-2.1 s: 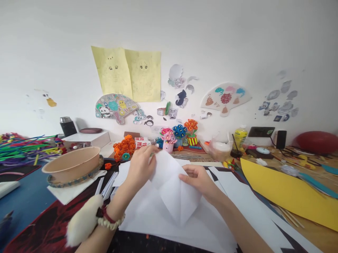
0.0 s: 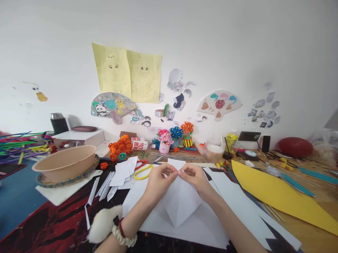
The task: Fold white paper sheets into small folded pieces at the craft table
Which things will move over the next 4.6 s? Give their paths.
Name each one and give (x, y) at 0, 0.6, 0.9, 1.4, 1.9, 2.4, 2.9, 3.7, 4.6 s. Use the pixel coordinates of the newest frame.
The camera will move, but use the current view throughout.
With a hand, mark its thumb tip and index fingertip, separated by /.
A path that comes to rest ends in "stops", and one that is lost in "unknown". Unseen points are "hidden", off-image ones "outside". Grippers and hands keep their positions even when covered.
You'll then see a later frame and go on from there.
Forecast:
creased white paper square: (180, 197) (195, 178) (188, 182) (183, 192) (175, 196) (182, 187) (177, 184) (176, 204) (175, 200)
left hand: (177, 172)/(177, 174) (174, 174)/(173, 179) (167, 165)/(170, 166) (169, 166)/(171, 166) (170, 176)/(172, 179) (166, 174)/(164, 180) (158, 164)/(165, 165) (175, 178)/(174, 182) (174, 174)/(174, 176)
right hand: (178, 173)/(181, 176) (198, 160)/(202, 162) (190, 160)/(191, 164) (180, 168)/(179, 171) (177, 175)/(175, 179) (184, 169)/(182, 172) (183, 166)/(181, 173) (178, 170)/(188, 182) (175, 175)/(175, 182)

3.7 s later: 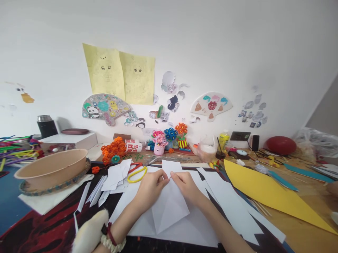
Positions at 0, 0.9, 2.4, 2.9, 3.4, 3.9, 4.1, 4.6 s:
creased white paper square: (169, 206) (168, 203) (168, 203) (169, 202) (171, 202) (178, 192) (188, 177) (176, 178)
left hand: (168, 180)/(167, 184) (167, 176)/(167, 178) (167, 176)/(166, 180) (165, 178)/(166, 181) (166, 179)/(167, 182) (167, 180)/(167, 183) (167, 181)/(167, 183) (169, 172)/(170, 174)
right hand: (171, 171)/(181, 183) (168, 177)/(169, 183) (168, 176)/(167, 183) (168, 176)/(167, 183) (171, 177)/(168, 181) (179, 171)/(177, 174) (192, 162)/(188, 164) (177, 169)/(170, 172)

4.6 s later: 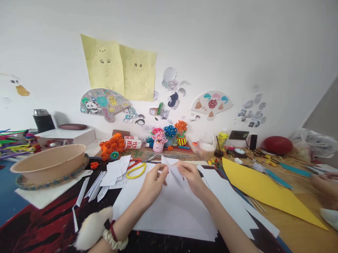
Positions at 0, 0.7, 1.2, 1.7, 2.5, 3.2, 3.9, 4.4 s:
creased white paper square: (176, 174) (174, 179) (177, 195) (177, 195) (177, 197) (176, 196) (177, 194) (179, 189)
left hand: (168, 168)/(170, 170) (169, 171)/(168, 178) (169, 182)/(165, 185) (168, 177)/(167, 178) stops
right hand: (177, 165)/(170, 169) (183, 156)/(180, 162) (172, 175)/(175, 177) (171, 173)/(176, 178) (170, 173)/(170, 176) (171, 172)/(171, 174) (172, 172)/(171, 174) (175, 169)/(175, 171)

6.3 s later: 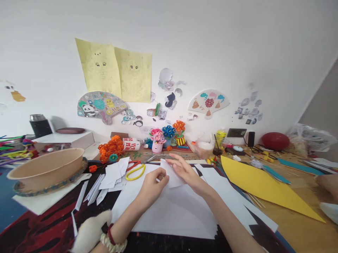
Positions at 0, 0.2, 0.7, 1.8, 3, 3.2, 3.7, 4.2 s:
creased white paper square: (173, 176) (179, 188) (178, 196) (176, 195) (176, 195) (177, 195) (177, 194) (180, 190)
right hand: (175, 165)/(170, 155) (175, 165)/(173, 155) (173, 174)/(174, 173) (171, 172)/(176, 174) (172, 172)/(176, 173) (172, 172)/(176, 173) (173, 171)/(177, 172) (176, 168)/(181, 169)

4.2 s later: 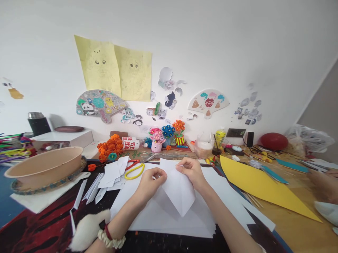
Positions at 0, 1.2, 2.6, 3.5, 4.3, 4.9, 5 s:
creased white paper square: (178, 189) (173, 192) (175, 204) (178, 198) (181, 188) (163, 205) (165, 205)
left hand: (167, 176)/(167, 180) (164, 176)/(165, 179) (165, 183)/(165, 187) (163, 182)/(166, 184) (161, 179)/(163, 181) (164, 176)/(164, 182) (165, 176)/(166, 182)
right hand: (176, 168)/(180, 169) (168, 175)/(167, 169) (166, 186)/(167, 187) (171, 179)/(171, 182) (177, 171)/(177, 173) (170, 183)/(169, 185) (169, 182)/(170, 186)

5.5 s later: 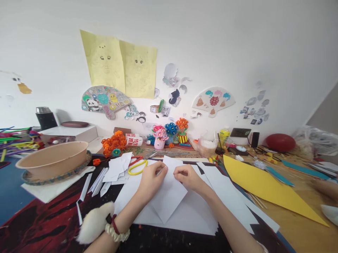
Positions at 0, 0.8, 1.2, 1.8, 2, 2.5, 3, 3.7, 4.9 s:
creased white paper square: (167, 195) (160, 173) (172, 174) (175, 178) (176, 180) (177, 180) (175, 178) (165, 197) (165, 197)
left hand: (167, 168)/(167, 175) (149, 155)/(150, 159) (169, 170)/(168, 165) (179, 176)/(182, 180) (180, 175)/(185, 180) (183, 181)/(179, 168) (176, 172)/(177, 176) (163, 173)/(155, 178) (167, 181)/(168, 185)
right hand: (176, 177)/(178, 182) (174, 169)/(173, 173) (175, 166)/(176, 171) (174, 170)/(177, 173) (176, 167)/(179, 172) (177, 163)/(181, 170) (176, 165)/(176, 160) (179, 185)/(180, 191) (170, 181)/(172, 187)

